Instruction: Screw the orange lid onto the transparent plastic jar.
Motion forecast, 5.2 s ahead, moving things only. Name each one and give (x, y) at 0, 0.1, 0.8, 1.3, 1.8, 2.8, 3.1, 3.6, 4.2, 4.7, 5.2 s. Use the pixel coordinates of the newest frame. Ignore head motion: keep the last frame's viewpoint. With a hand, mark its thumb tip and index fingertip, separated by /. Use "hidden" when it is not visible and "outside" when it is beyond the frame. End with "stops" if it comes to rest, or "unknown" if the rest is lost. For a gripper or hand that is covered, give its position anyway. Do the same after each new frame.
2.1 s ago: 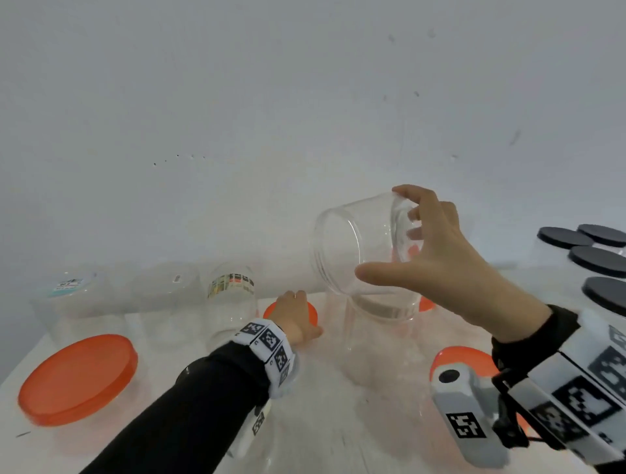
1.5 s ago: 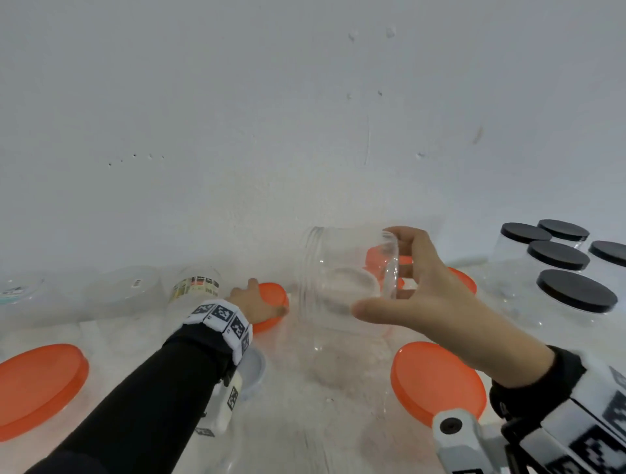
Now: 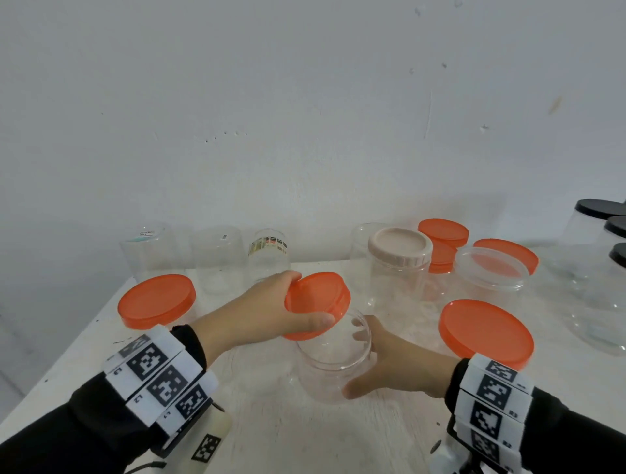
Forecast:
orange lid: (317, 304) (323, 310) (342, 331) (327, 334) (331, 339) stops
short transparent plastic jar: (334, 360) (333, 363) (332, 377) (328, 375) (329, 376) stops
left hand: (335, 319)/(306, 269) (342, 338)/(311, 275) (360, 369)/(330, 288) (335, 390)/(319, 313) (336, 385)/(316, 317) stops
right hand: (340, 393)/(349, 318) (340, 390)/(345, 316) (342, 393)/(344, 318) (328, 372)/(312, 290) (318, 372)/(304, 304) (316, 370)/(297, 307) (327, 378)/(295, 303) (323, 378)/(299, 302) (328, 373)/(295, 307) (324, 375)/(291, 309) (302, 368)/(303, 303)

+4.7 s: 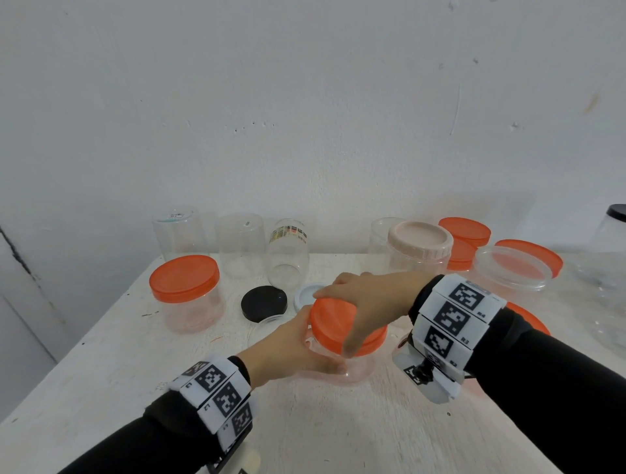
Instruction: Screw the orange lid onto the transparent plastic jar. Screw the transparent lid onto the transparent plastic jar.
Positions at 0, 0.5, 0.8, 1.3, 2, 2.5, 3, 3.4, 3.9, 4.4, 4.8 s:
orange lid: (347, 325) (352, 323) (352, 322) (356, 323) (361, 325) (359, 321) (369, 314) (389, 303) (411, 272) (411, 267) (415, 277)
short transparent plastic jar: (343, 364) (344, 364) (344, 364) (344, 363) (345, 363) (344, 364) (343, 361) (356, 360) (381, 349) (385, 346) (389, 346)
plain transparent plastic jar: (242, 245) (242, 245) (242, 245) (242, 245) (242, 245) (242, 245) (242, 245) (242, 245) (248, 243) (242, 243) (246, 203)
left hand: (350, 367)/(331, 302) (350, 367)/(331, 303) (350, 367)/(331, 303) (350, 367)/(330, 301) (351, 367)/(330, 302) (352, 369)/(333, 305) (353, 368)/(333, 303) (323, 324)/(318, 279) (267, 226)/(239, 208) (260, 226)/(226, 212) (255, 184)/(218, 162)
right hand: (339, 355)/(310, 293) (319, 347)/(321, 289) (313, 345)/(325, 292) (320, 348)/(328, 290) (328, 351)/(319, 287) (319, 341)/(325, 290) (319, 339)/(326, 290) (333, 339)/(342, 289) (359, 322)/(377, 279) (360, 317)/(381, 279) (337, 319)/(345, 277)

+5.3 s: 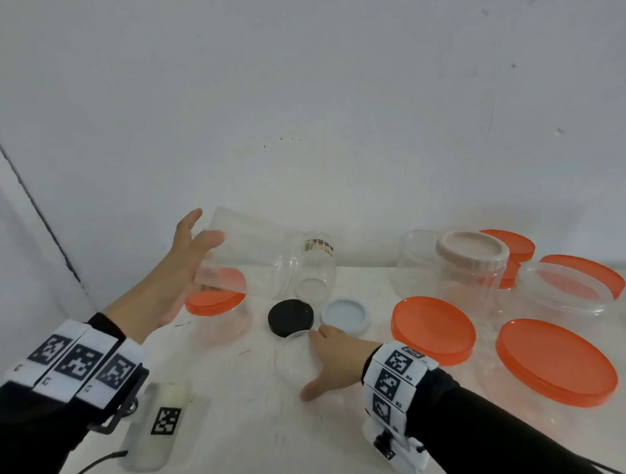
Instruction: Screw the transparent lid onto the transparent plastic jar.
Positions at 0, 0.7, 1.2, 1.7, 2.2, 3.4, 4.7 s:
transparent lid: (303, 359) (329, 314) (347, 295) (337, 299) (294, 320) stops
plain transparent plastic jar: (250, 254) (251, 299) (288, 320) (289, 347) (299, 358) stops
left hand: (222, 236)/(207, 203) (230, 337)/(212, 290) (287, 379)/(265, 318) (288, 393)/(280, 325) (313, 369)/(296, 302) (310, 368)/(294, 301) (316, 368)/(298, 302)
right hand: (299, 397)/(311, 339) (314, 349)/(331, 279) (330, 317)/(347, 253) (321, 334)/(327, 255) (297, 356)/(275, 282) (288, 358)/(266, 291) (263, 343)/(298, 302)

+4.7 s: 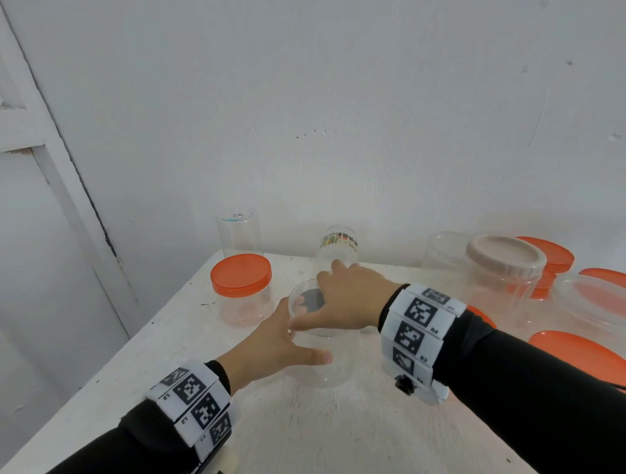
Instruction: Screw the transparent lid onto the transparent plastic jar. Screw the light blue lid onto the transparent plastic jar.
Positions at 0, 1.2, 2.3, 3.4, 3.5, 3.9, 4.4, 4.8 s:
transparent lid: (321, 306) (325, 307) (292, 308) (315, 253) (328, 242) (357, 233) stops
plain transparent plastic jar: (324, 345) (327, 346) (294, 338) (314, 279) (326, 268) (355, 254) stops
tall transparent jar with label: (338, 247) (338, 247) (336, 254) (380, 227) (401, 228) (434, 266) (415, 268) (394, 263)
left hand: (336, 356)/(322, 292) (339, 355)/(321, 293) (299, 365)/(283, 291) (332, 304)/(317, 262) (346, 283)/(336, 256) (370, 265)/(345, 244) (382, 315)/(354, 285) (373, 325)/(354, 309)
right hand: (287, 327)/(322, 292) (318, 343)/(314, 280) (330, 260)/(341, 252) (385, 217)/(405, 226) (408, 217)/(426, 225) (462, 276)/(452, 274) (443, 310)/(422, 306) (453, 282)/(402, 294)

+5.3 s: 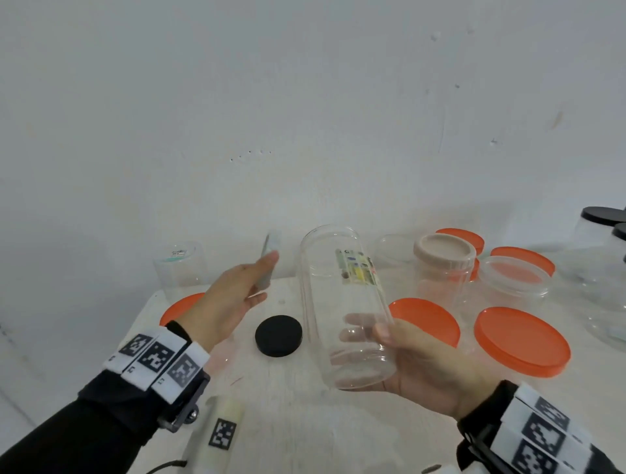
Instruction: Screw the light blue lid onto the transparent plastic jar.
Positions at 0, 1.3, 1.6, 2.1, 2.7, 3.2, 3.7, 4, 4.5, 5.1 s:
light blue lid: (267, 260) (261, 276) (295, 277) (316, 303) (320, 307) (317, 308) (320, 311) stops
tall transparent jar with label: (345, 307) (321, 354) (319, 351) (318, 357) (313, 360) (314, 361) (314, 364) stops
left hand: (274, 252)/(276, 263) (267, 280)/(277, 285) (302, 299)/(300, 265) (328, 331)/(312, 269) (315, 377)/(309, 287) (326, 376)/(317, 299) (326, 378)/(318, 299) (323, 379)/(314, 300) (324, 376)/(315, 299) (322, 381)/(316, 303)
right hand: (375, 353)/(338, 324) (309, 396)/(333, 311) (302, 385)/(330, 313) (300, 386)/(329, 313) (325, 380)/(345, 278) (304, 344)/(281, 282) (303, 351)/(292, 293) (321, 351)/(284, 296) (299, 353)/(290, 288) (288, 354)/(291, 295)

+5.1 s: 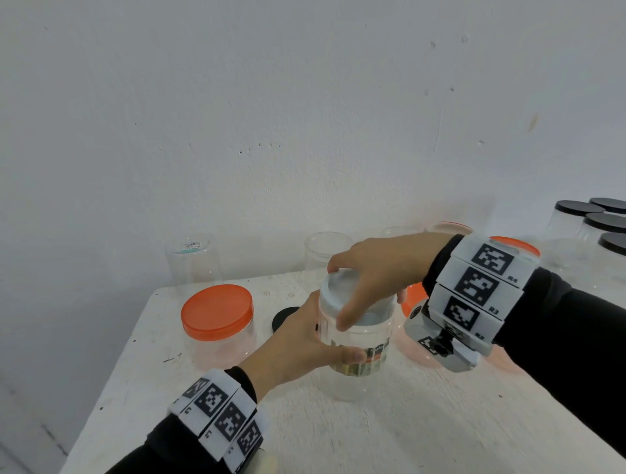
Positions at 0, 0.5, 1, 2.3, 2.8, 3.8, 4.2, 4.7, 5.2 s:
right hand: (335, 331)/(322, 278) (391, 326)/(315, 296) (384, 331)/(313, 295) (362, 339)/(311, 287) (357, 335)/(312, 273) (347, 331)/(316, 275) (326, 320)/(321, 278) (336, 330)/(313, 283) (336, 320)/(311, 270)

